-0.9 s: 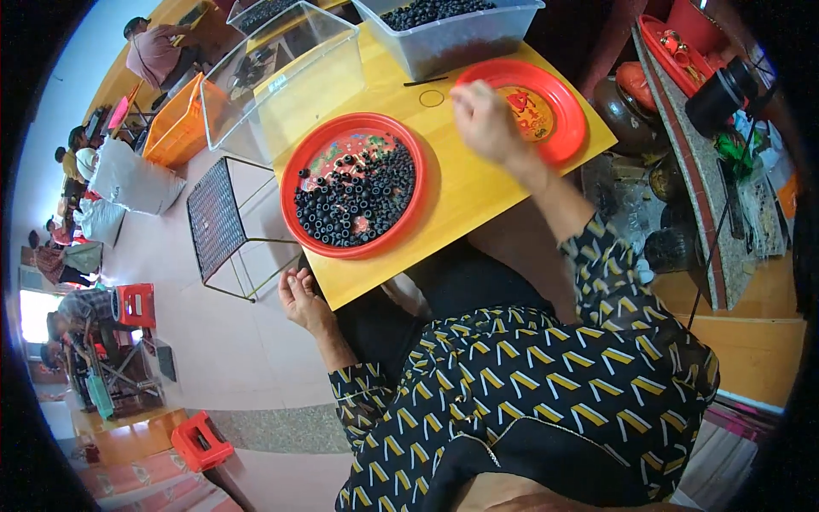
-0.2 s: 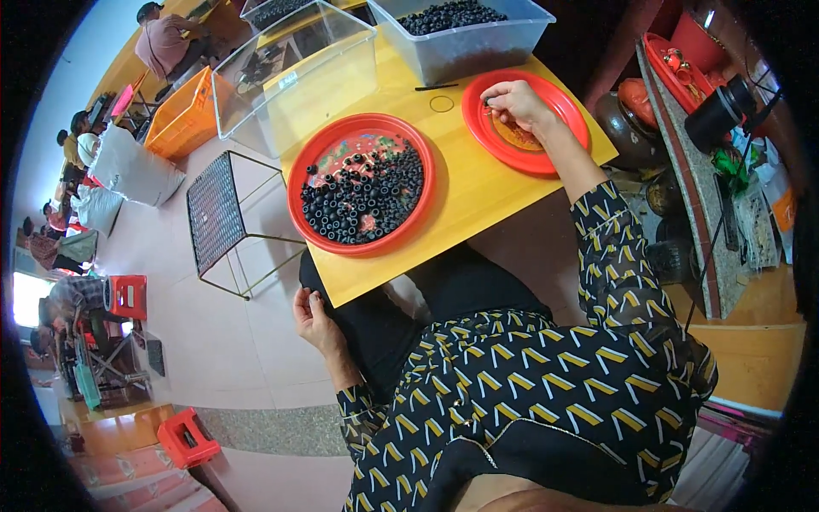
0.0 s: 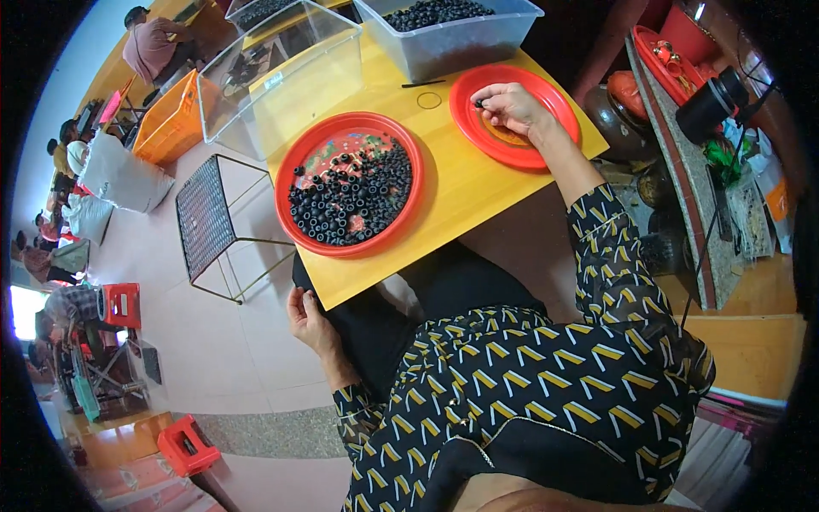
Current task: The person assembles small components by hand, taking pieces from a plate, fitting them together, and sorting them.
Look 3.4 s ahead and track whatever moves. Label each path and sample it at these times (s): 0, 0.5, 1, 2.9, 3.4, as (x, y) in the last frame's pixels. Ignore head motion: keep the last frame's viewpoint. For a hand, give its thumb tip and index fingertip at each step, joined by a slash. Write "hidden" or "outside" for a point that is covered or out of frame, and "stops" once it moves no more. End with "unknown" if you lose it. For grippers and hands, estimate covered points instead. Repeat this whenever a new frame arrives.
small black ring-shaped component: (480, 104) (475, 116) (398, 250) (360, 282) hidden
left hand: (305, 295)/(297, 287) (305, 299)/(295, 292) (404, 265)/(381, 249) (348, 281)/(358, 273) (353, 299)/(347, 283)
right hand: (483, 104)/(475, 99) (483, 115)/(471, 111) (408, 246)/(395, 239) (401, 241)/(405, 231) unknown

